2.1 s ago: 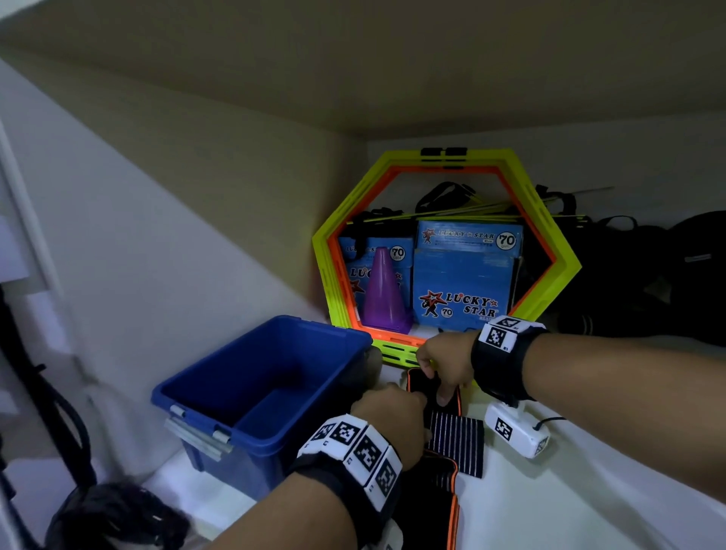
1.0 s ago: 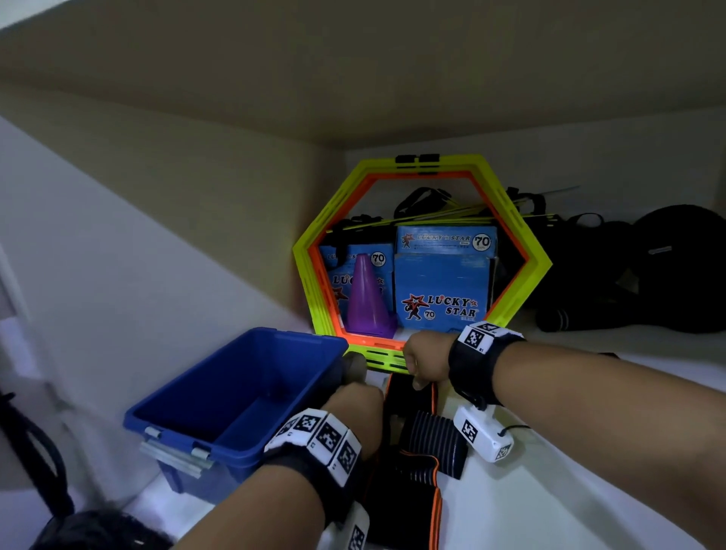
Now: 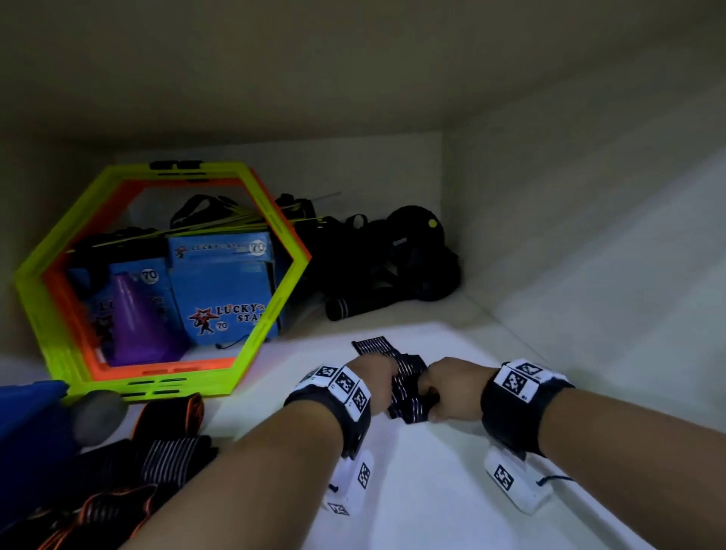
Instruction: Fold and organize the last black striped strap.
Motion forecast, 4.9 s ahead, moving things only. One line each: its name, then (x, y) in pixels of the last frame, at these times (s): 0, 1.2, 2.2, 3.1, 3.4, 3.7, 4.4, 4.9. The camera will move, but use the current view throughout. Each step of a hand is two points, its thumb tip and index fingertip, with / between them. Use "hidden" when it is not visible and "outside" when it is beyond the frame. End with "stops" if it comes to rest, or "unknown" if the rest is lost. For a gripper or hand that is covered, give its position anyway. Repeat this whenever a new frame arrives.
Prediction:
black strap with white stripes: (403, 383) (438, 436) (431, 364) (374, 361) (369, 363) (348, 359) (341, 353) (377, 357)
left hand: (381, 386)/(390, 383) (398, 391)/(392, 398) (354, 288)/(371, 293) (330, 283)/(338, 279) (322, 297)/(322, 281) (310, 267)/(316, 254) (285, 199)/(277, 153) (326, 234)/(303, 194)
right hand: (434, 419)/(434, 409) (460, 427)/(454, 412) (452, 287)/(434, 277) (355, 287)/(353, 251) (356, 291)/(352, 257) (346, 293)/(349, 242) (364, 193)/(374, 165) (364, 221)/(369, 200)

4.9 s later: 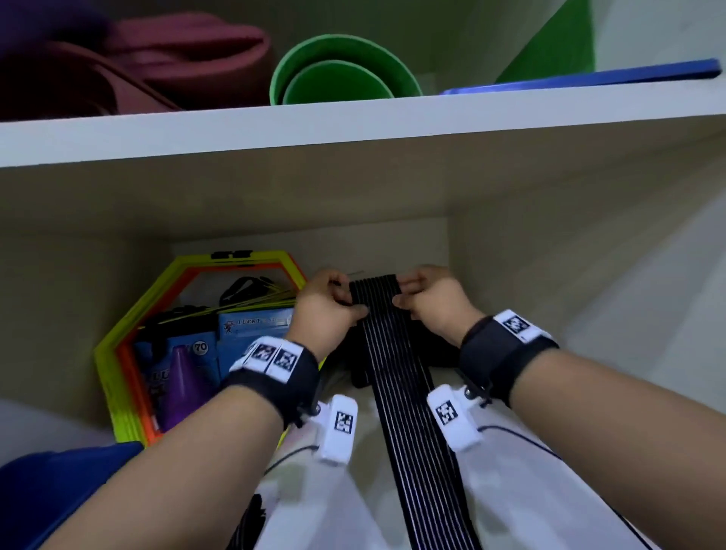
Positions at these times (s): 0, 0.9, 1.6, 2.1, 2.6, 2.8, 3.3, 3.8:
black strap with white stripes: (411, 414) (390, 542) outside outside outside outside outside (396, 543)
left hand: (366, 314)/(351, 286) outside outside (355, 498)/(353, 504) (349, 438)/(347, 449) (356, 432)/(361, 440) (381, 479)/(370, 463) (392, 514)/(384, 495)
right hand: (393, 303)/(397, 287) outside outside outside/(431, 540) (415, 458)/(410, 459) (408, 447)/(401, 449) (399, 495)/(394, 471) (410, 513)/(405, 487)

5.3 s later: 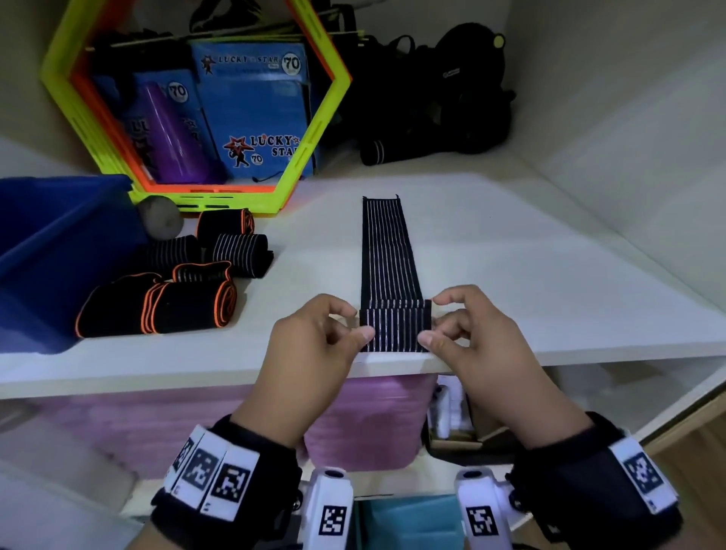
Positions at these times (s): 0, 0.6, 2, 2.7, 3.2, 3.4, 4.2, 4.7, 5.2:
black strap with white stripes: (391, 284) (386, 285) (382, 285) (382, 289) (394, 297) (393, 297) (376, 299) (381, 295) (380, 308)
left hand: (370, 327)/(356, 320) (375, 329)/(378, 337) (373, 304)/(362, 299) (406, 356)/(378, 301) (369, 318)/(357, 302) (372, 317)/(365, 293) (370, 337)/(368, 312) (356, 316)/(348, 297) (357, 314)/(361, 300)
right hand: (422, 333)/(434, 306) (418, 333)/(411, 308) (425, 316)/(408, 292) (398, 339)/(404, 297) (424, 320)/(428, 289) (423, 317)/(420, 286) (406, 327)/(403, 290) (406, 320)/(426, 337) (409, 313)/(440, 338)

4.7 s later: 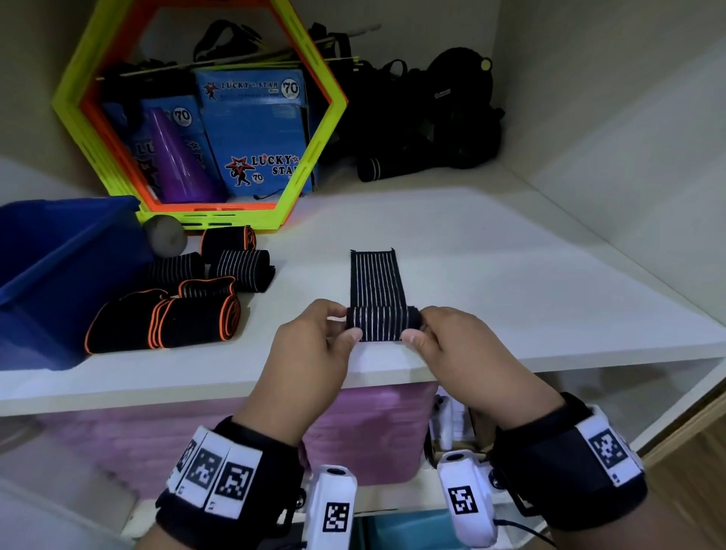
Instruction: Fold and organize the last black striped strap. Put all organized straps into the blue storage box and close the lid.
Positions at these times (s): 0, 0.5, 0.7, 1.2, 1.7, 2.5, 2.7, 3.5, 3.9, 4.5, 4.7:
black strap with white stripes: (380, 306) (380, 319) (380, 319) (384, 312) (386, 335) (369, 334) (336, 323) (300, 284) (306, 287) stops
black strap with orange edges: (197, 321) (197, 321) (197, 321) (197, 321) (197, 321) (197, 321) (197, 321) (197, 321) (197, 321) (172, 313) (171, 317)
blue plastic storage box: (66, 278) (66, 278) (66, 278) (66, 278) (66, 278) (66, 278) (66, 278) (66, 278) (66, 278) outside outside
left hand: (356, 327)/(348, 309) (357, 325)/(361, 312) (355, 329)/(364, 320) (365, 327)/(357, 291) (373, 323)/(353, 338) (355, 342)/(352, 323) (276, 324)/(276, 323) (190, 312)/(185, 303) outside outside outside
right hand: (404, 330)/(424, 346) (408, 322)/(438, 347) (404, 326)/(402, 312) (408, 328)/(402, 309) (414, 318)/(426, 324) (377, 344)/(363, 317) (352, 330)/(346, 315) (304, 276)/(310, 269) (233, 287)/(237, 278) (180, 327)/(165, 297) (179, 329)/(170, 297)

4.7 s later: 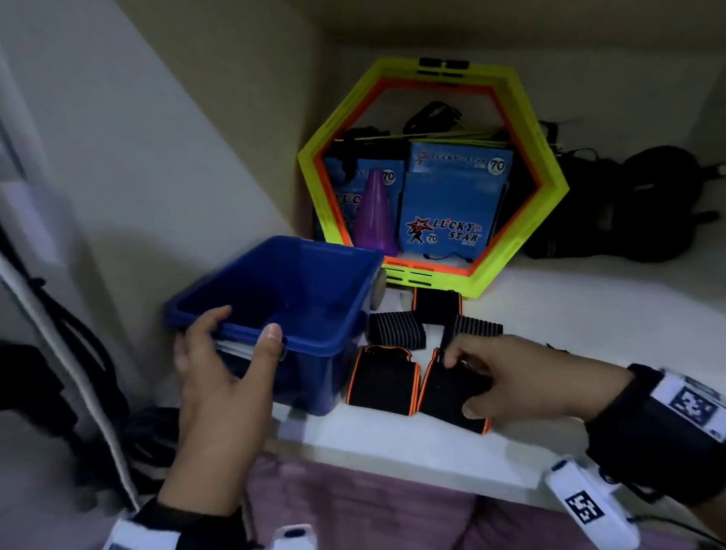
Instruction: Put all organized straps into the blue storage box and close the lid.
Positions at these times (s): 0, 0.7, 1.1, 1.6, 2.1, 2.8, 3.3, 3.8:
black strap with orange edges: (455, 392) (477, 382) (406, 267) (274, 318) (266, 323) (254, 332) (266, 331) (266, 331)
blue plastic storage box: (281, 318) (333, 314) (331, 308) (269, 314) (266, 314) (261, 318) (274, 315) (323, 308)
left hand: (269, 330)/(232, 305) (276, 331)/(234, 309) (283, 334)/(236, 313) (302, 353)/(241, 313) (304, 352)/(242, 309) (296, 358)/(236, 308) (291, 347)/(244, 311) (285, 341)/(252, 314)
right hand: (461, 408)/(447, 368) (474, 382)/(452, 354) (408, 261)/(379, 232) (283, 319)/(279, 311) unknown

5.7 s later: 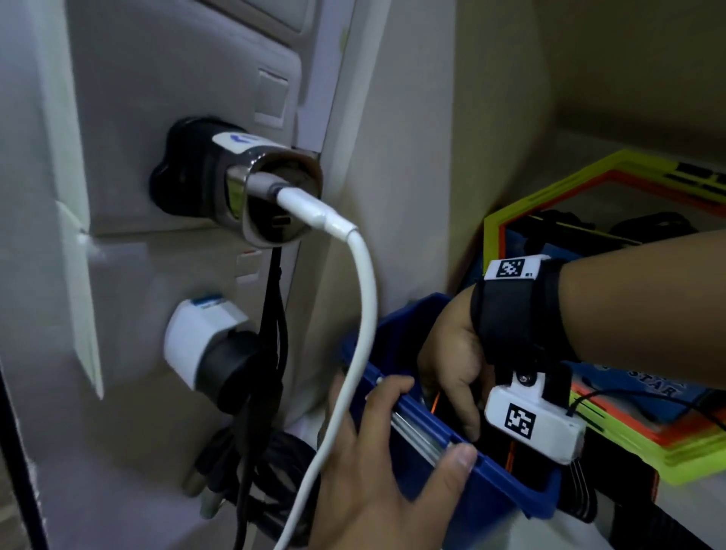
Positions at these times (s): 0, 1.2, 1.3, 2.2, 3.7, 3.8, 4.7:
black strap with white stripes: (576, 490) (576, 490) (576, 490) (587, 502) (426, 372) (424, 373) (433, 383)
blue plastic storage box: hidden (450, 416) (453, 422) (469, 417) (467, 424) stops

